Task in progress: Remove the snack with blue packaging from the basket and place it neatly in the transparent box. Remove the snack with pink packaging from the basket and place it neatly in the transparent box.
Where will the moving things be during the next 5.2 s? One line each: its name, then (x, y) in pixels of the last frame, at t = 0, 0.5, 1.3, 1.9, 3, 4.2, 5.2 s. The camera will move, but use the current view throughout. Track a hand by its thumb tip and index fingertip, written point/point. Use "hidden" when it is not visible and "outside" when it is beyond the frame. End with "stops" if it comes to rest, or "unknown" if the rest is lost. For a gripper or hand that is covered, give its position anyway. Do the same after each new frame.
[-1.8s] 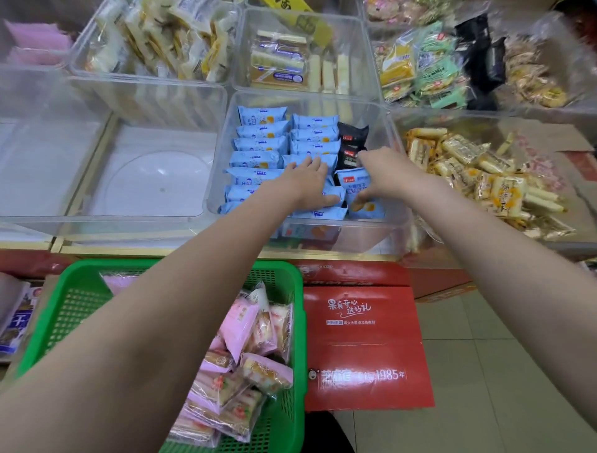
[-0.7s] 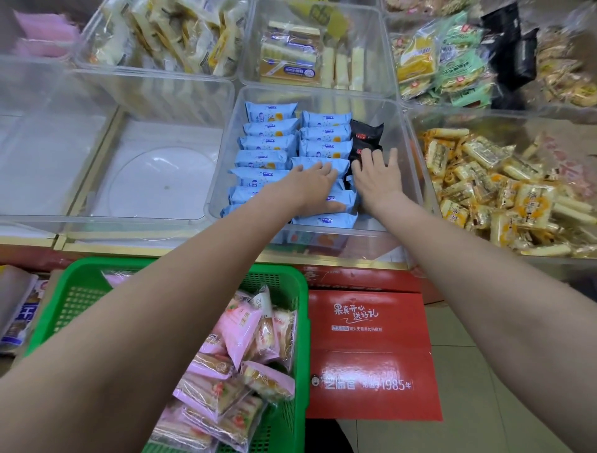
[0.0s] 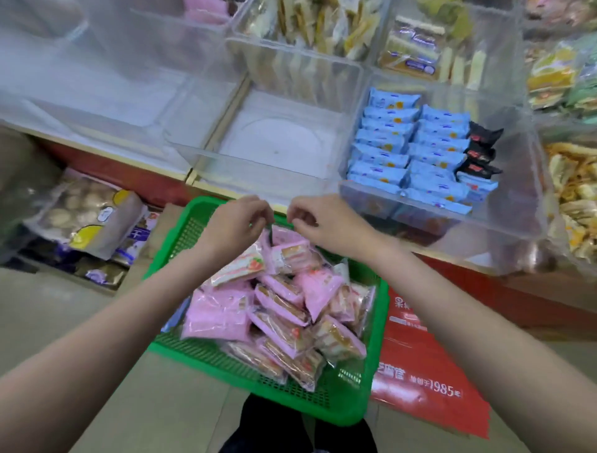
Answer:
blue snack packet: (175, 317) (161, 327) (375, 179) (526, 159) (473, 203) stops
bunch of pink toast packets: (241, 267) (241, 267) (241, 267) hidden hidden (284, 256) (236, 244)
left hand: (260, 218)/(268, 221) (191, 299)/(188, 279) (339, 180)/(358, 195) (454, 168)/(462, 155) (297, 212)/(310, 205) (245, 250)/(254, 236) (186, 236)/(192, 243)
right hand: (298, 221)/(290, 222) (231, 290)/(227, 289) (388, 209)/(386, 163) (516, 165)/(539, 139) (353, 191)/(345, 191) (296, 261)/(298, 260) (221, 240)/(240, 224)

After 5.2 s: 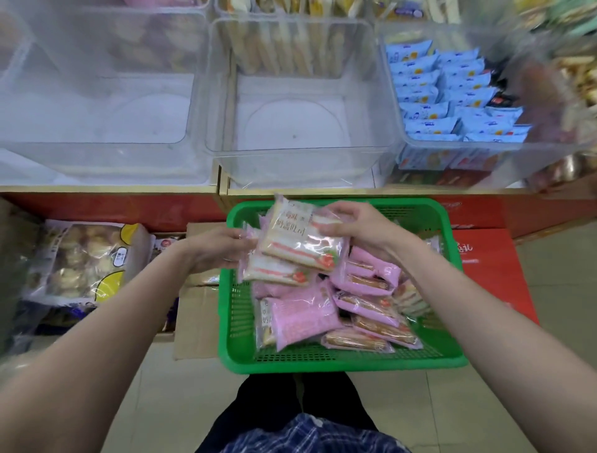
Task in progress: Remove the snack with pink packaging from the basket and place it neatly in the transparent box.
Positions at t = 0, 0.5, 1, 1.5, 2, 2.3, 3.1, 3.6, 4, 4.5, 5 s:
bunch of pink toast packets: (297, 239) (301, 282) (349, 262) (356, 242) (331, 244) (298, 246) (280, 91) (255, 89) (255, 89) (260, 91) (260, 91)
bunch of pink toast packets: (303, 315) (303, 315) (303, 315) (303, 315) (303, 315) (303, 315) (303, 315) (303, 315) (303, 315) (303, 315) (296, 289)
left hand: (260, 245)/(264, 250) (276, 267)/(284, 274) (268, 234)/(265, 214) (300, 284)/(283, 286) (278, 259)/(282, 234) (276, 230)/(300, 212) (214, 82)/(219, 66) (208, 83)/(214, 71) (212, 81)/(215, 70) (282, 240)/(288, 231) (279, 270)/(277, 252)
right hand: (315, 236)/(314, 215) (292, 301)/(289, 280) (334, 255)/(337, 250) (349, 231)/(349, 237) (340, 260)/(328, 237) (312, 264)/(288, 220) (280, 111)/(272, 80) (266, 120)/(252, 71) (267, 123)/(261, 62) (307, 253)/(302, 251) (311, 281)/(306, 265)

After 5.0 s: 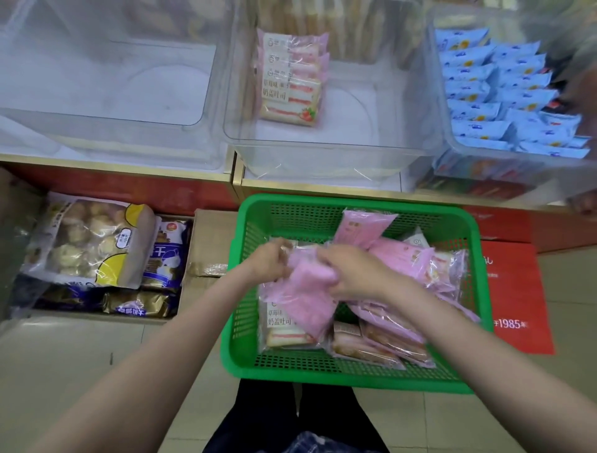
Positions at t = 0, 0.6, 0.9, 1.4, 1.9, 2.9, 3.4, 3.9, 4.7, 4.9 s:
bunch of pink toast packets: (306, 291) (340, 276) (342, 275) (306, 297) (347, 281) (326, 100) (285, 120) (286, 115) (287, 121) (287, 121)
left hand: (291, 271)/(289, 250) (293, 305)/(294, 289) (292, 303)/(267, 269) (312, 276)/(313, 266) (312, 259)/(310, 285) (321, 7)/(327, 11) (244, 88)/(253, 83) (252, 78)/(266, 73) (292, 287)/(289, 288) (287, 325)/(289, 298)
right hand: (325, 288)/(321, 270) (347, 287)/(345, 245) (342, 289)/(339, 259) (330, 304)/(299, 277) (351, 295)/(334, 249) (334, 133)/(317, 61) (286, 149)/(284, 67) (265, 125)/(274, 56) (308, 339)/(310, 314) (314, 328)/(318, 308)

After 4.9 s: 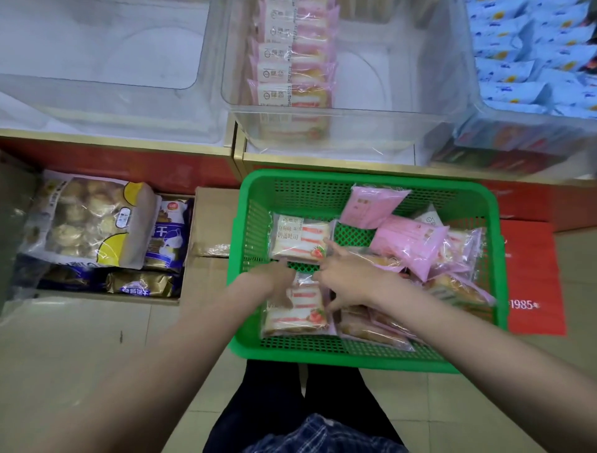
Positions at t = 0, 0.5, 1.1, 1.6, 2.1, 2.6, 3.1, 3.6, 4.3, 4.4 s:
bunch of pink toast packets: (297, 306) (301, 316) (334, 274) (336, 29) (298, 89) (289, 107) (287, 106) (280, 101) (297, 100) (297, 100)
bunch of pink toast packets: (372, 206) (372, 206) (372, 206) (372, 206) (372, 206) (372, 206) (372, 206) (372, 206) (355, 223) (362, 236)
left hand: (293, 306)/(295, 279) (306, 311)/(284, 286) (298, 287)/(305, 268) (225, 24)/(242, 17) (251, 32)/(265, 39) (270, 75)/(271, 86) (273, 68)/(274, 53) (271, 51)/(275, 57) (294, 238)/(307, 217) (297, 238)/(304, 214)
right hand: (321, 310)/(325, 289) (297, 327)/(295, 293) (359, 285)/(350, 270) (331, 56)/(335, 17) (295, 97)/(280, 60) (305, 108)/(298, 96) (266, 105)/(267, 96) (281, 69)/(277, 64) (373, 235)/(365, 222) (376, 252)/(365, 236)

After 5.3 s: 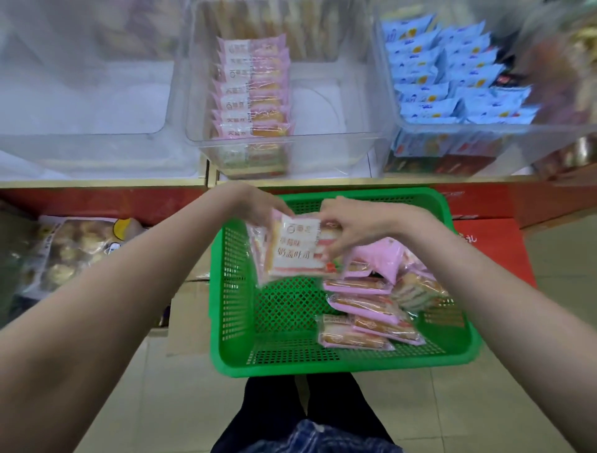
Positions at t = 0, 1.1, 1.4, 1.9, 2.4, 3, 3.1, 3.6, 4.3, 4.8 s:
bunch of pink toast packets: (300, 246) (365, 244) (352, 226) (304, 267) (321, 85) (315, 70) (315, 80) (309, 71) (317, 76) (317, 76)
bunch of pink toast packets: hidden hidden hidden hidden (285, 252) (285, 252) (285, 252) (285, 252) (289, 251) (306, 263)
left hand: (289, 239)/(298, 240) (319, 265)/(319, 267) (258, 248)/(258, 230) (269, 241)/(262, 237) outside (283, 83)/(269, 57) (281, 84)/(267, 59) (276, 86)/(264, 67) (275, 249)/(277, 224) (276, 259)/(271, 233)
right hand: (320, 259)/(300, 241) (360, 255)/(378, 213) (349, 241)/(355, 217) (307, 288)/(291, 245) (317, 118)/(318, 64) (319, 83)/(307, 43) (318, 98)/(310, 53) (314, 82)/(308, 29) (346, 259)/(334, 241) (339, 275)/(328, 238)

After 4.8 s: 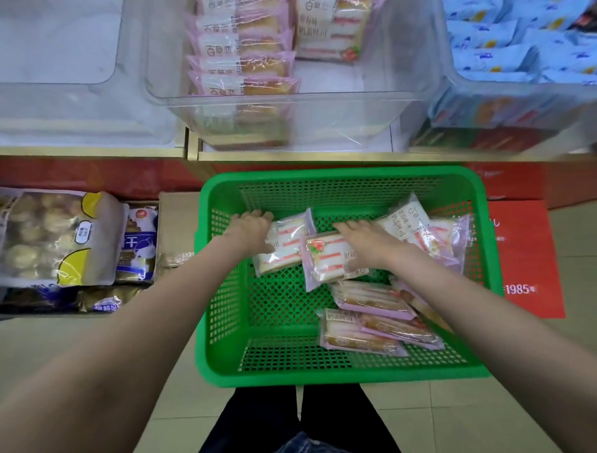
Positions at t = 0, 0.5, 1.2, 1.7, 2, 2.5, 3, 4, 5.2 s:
bunch of pink toast packets: (308, 250) (318, 229) (351, 253) (394, 235) (408, 237) (363, 138) (335, 40) (327, 50) (327, 50)
bunch of pink toast packets: (427, 234) (427, 234) (427, 234) (427, 234) (427, 234) (427, 234) (427, 234) (427, 234) (334, 247)
left hand: (273, 246)/(268, 215) (288, 248)/(291, 229) (359, 269)/(363, 233) (332, 264)/(323, 279) (349, 287)/(349, 275) (339, 133)/(348, 101) (290, 75)/(283, 37) (359, 33)/(369, 26) (301, 251)/(309, 228)
right hand: (346, 267)/(334, 223) (334, 224)/(335, 226) (374, 276)/(364, 209) (407, 266)/(410, 225) (422, 269)/(413, 241) (418, 181)/(391, 151) (345, 53)/outside (394, 11)/(388, 26) (355, 274)/(338, 233)

